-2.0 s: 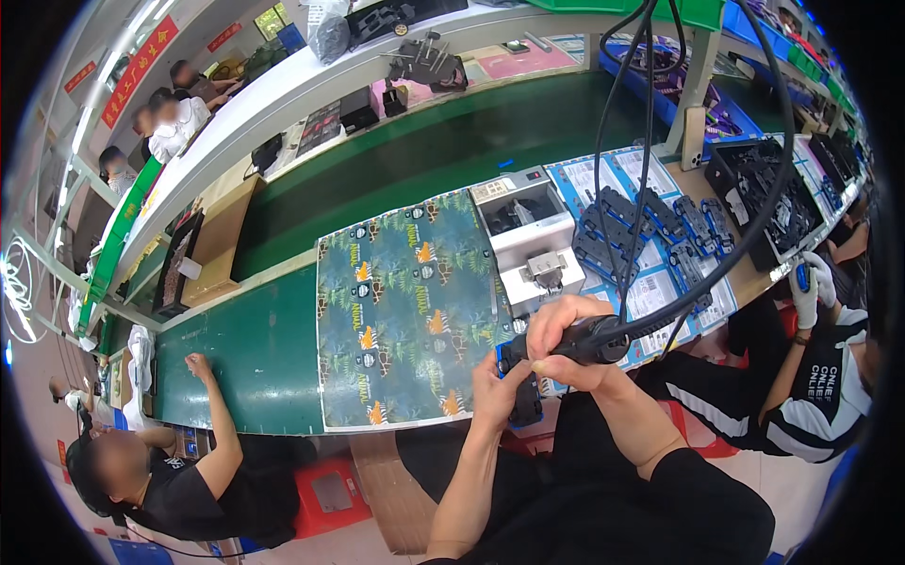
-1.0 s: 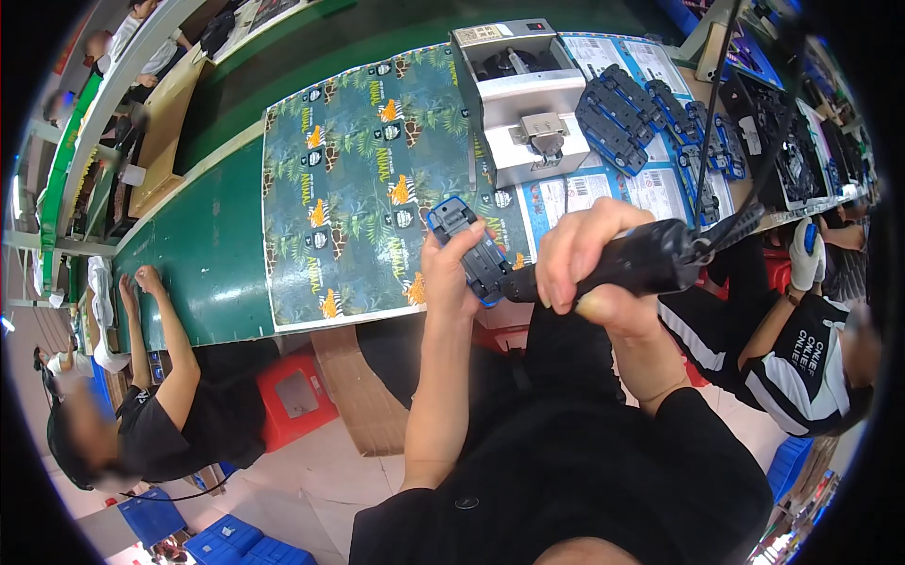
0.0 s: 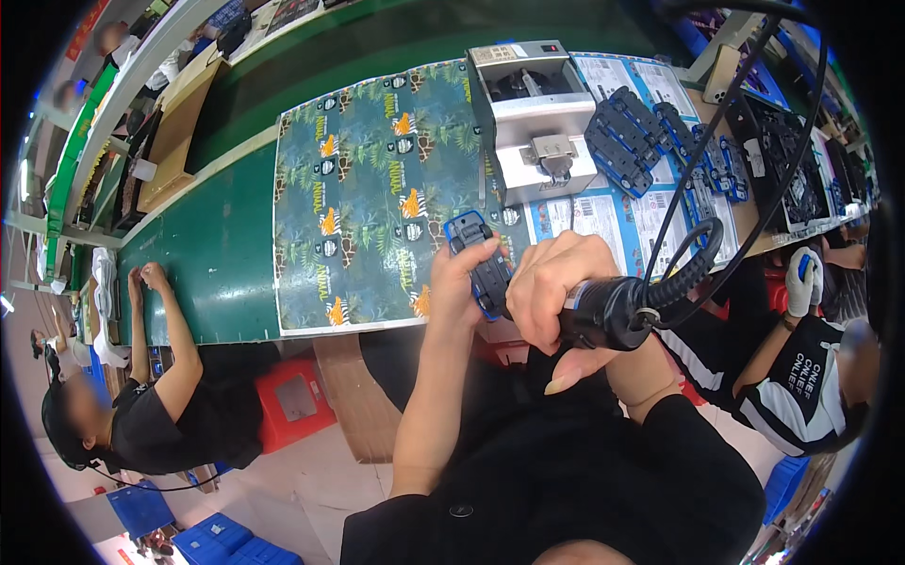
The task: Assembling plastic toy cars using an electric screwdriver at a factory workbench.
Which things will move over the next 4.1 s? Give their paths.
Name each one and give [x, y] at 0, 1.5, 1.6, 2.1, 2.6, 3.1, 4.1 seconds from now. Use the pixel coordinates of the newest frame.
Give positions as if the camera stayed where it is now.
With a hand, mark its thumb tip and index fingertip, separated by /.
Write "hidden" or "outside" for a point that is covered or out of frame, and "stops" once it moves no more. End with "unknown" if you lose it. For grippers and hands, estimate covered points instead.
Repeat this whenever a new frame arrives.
black electric screwdriver: [594, 312] [632, 213] [633, 216] [637, 216] [632, 216] [637, 223] [761, 337]
blue toy car: [481, 263] [446, 320] [457, 316] [505, 285] [502, 265] [286, 256] [182, 222]
blue toy car: hidden hidden hidden [690, 235] [690, 235] [690, 227] [690, 216]
left hand: [490, 241]/[488, 231] [500, 284]/[480, 242] [498, 288]/[476, 247] [494, 280]/[481, 252] [477, 284]/[467, 241] [308, 279]/[293, 238] [683, 217]/[646, 208]
right hand: [547, 393]/[557, 340] [605, 194]/[617, 190] [610, 195]/[620, 191] [606, 203]/[618, 200] [609, 208]/[621, 200] [625, 204]/[632, 202] [726, 357]/[738, 329]

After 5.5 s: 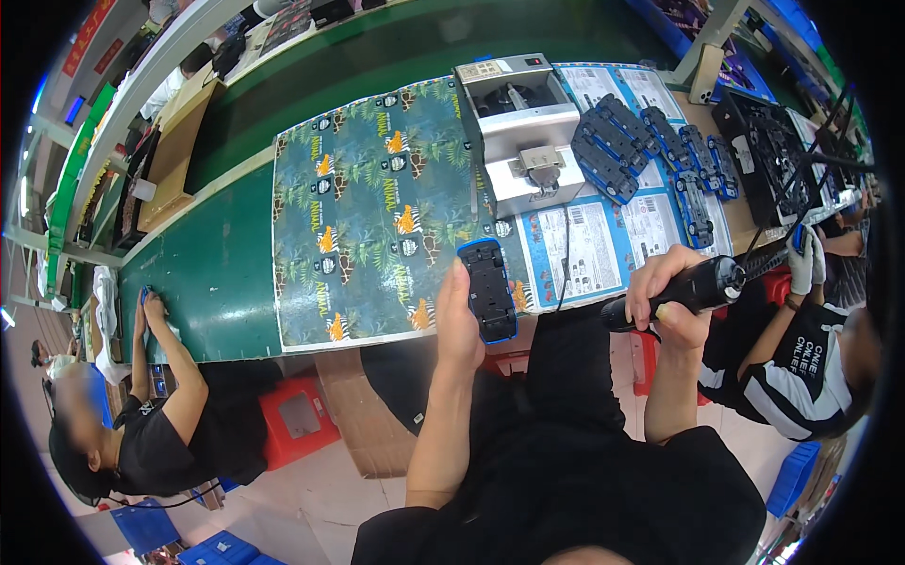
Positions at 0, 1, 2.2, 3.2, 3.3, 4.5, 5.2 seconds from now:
black electric screwdriver: [676, 294] [640, 144] [607, 232] [580, 260] [584, 267] [617, 235] [559, 280]
blue toy car: [488, 290] [509, 278] [497, 289] [506, 307] [509, 313] [452, 276] [440, 269]
left hand: [450, 265]/[486, 256] [482, 246]/[488, 249] [509, 256]/[504, 249] [509, 264]/[504, 254] [509, 265]/[505, 255] [465, 251]/[443, 231] [472, 248]/[447, 231]
right hand: [664, 315]/[657, 287] [593, 124]/[601, 126] [580, 233]/[594, 216] [522, 278]/[547, 262] [526, 288]/[551, 269] [611, 225]/[596, 225] [500, 325]/[520, 296]

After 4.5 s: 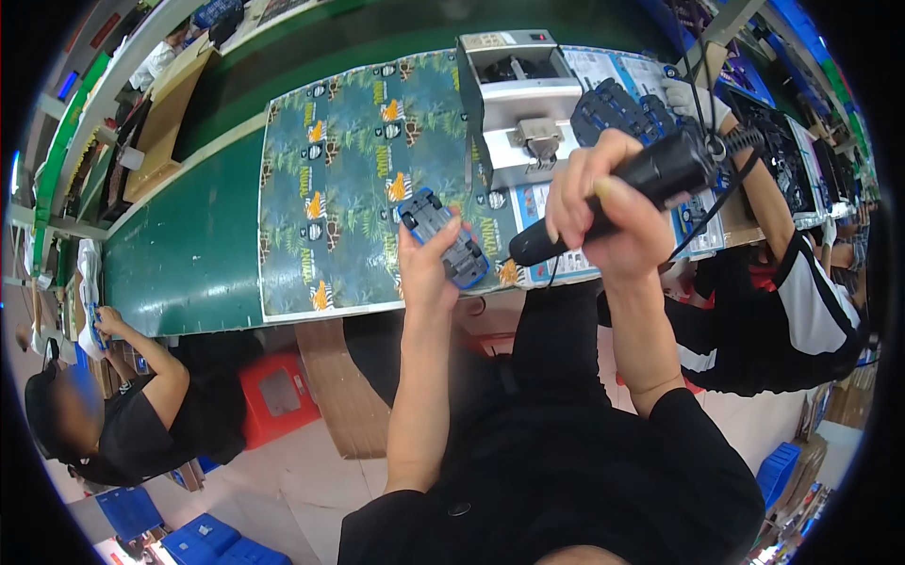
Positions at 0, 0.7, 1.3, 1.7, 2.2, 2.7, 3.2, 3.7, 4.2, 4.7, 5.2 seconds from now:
black electric screwdriver: [615, 198] [555, 246] [547, 263] [598, 243] [623, 202] [640, 215] [617, 231] [634, 229] [640, 224] [665, 169] [590, 97]
blue toy car: [444, 237] [431, 227] [442, 233] [449, 239] [423, 171] [205, 217] [219, 142] [219, 142] hidden hidden hidden
blue toy car: [591, 131] [591, 131] [591, 131] [591, 131] [591, 131] [591, 131] [591, 131] [592, 160] [637, 163] [385, 229] [448, 250]
left hand: [455, 223]/[433, 204] [462, 221]/[437, 204] [462, 227]/[450, 212] [393, 213]/[447, 202] [461, 185]/[426, 151] [284, 242]/[252, 201] [604, 153]/[606, 128] [587, 170]/[560, 126] [634, 172]/[630, 138] [344, 206]/[365, 188] [437, 224]/[451, 216]
right hand: [610, 187]/[594, 188] [492, 290]/[513, 261] [486, 307]/[509, 282] [574, 271]/[573, 240] [575, 198]/[594, 197] [598, 214]/[616, 199] [573, 233]/[600, 219] [591, 230]/[615, 211] [597, 216]/[616, 210] [616, 157]/[630, 154] [522, 88]/[544, 81]

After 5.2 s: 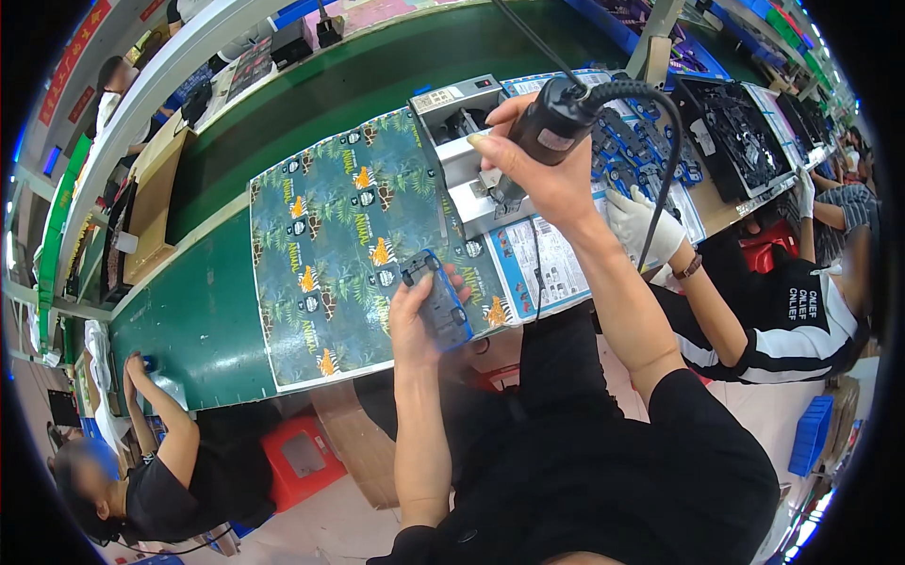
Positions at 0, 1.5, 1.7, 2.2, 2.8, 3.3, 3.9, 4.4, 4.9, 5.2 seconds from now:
black electric screwdriver: [540, 137] [522, 227] [512, 226] [552, 228] [567, 148] [567, 248] [524, 281] [538, 285] [517, 273] [593, 242]
blue toy car: [437, 299] [471, 298] [461, 299] [472, 293] [443, 293] [443, 290] [444, 293] [463, 286] [446, 285] [437, 293]
left hand: [422, 277]/[435, 267] [487, 278]/[473, 258] [479, 279]/[467, 260] [469, 270]/[462, 261] [454, 289]/[434, 259] [456, 284]/[432, 259] [453, 284]/[441, 264] [472, 276]/[460, 255] [420, 257]/[443, 253] [375, 274]/[435, 252]
right hand: [475, 142]/[494, 130] [504, 216]/[517, 218] [495, 218]/[507, 218] [552, 214]/[552, 206] [502, 147]/[522, 145] [532, 258]/[533, 247] [471, 323]/[493, 296] [503, 314]/[518, 288] [490, 319]/[488, 289] [567, 250]/[569, 234]

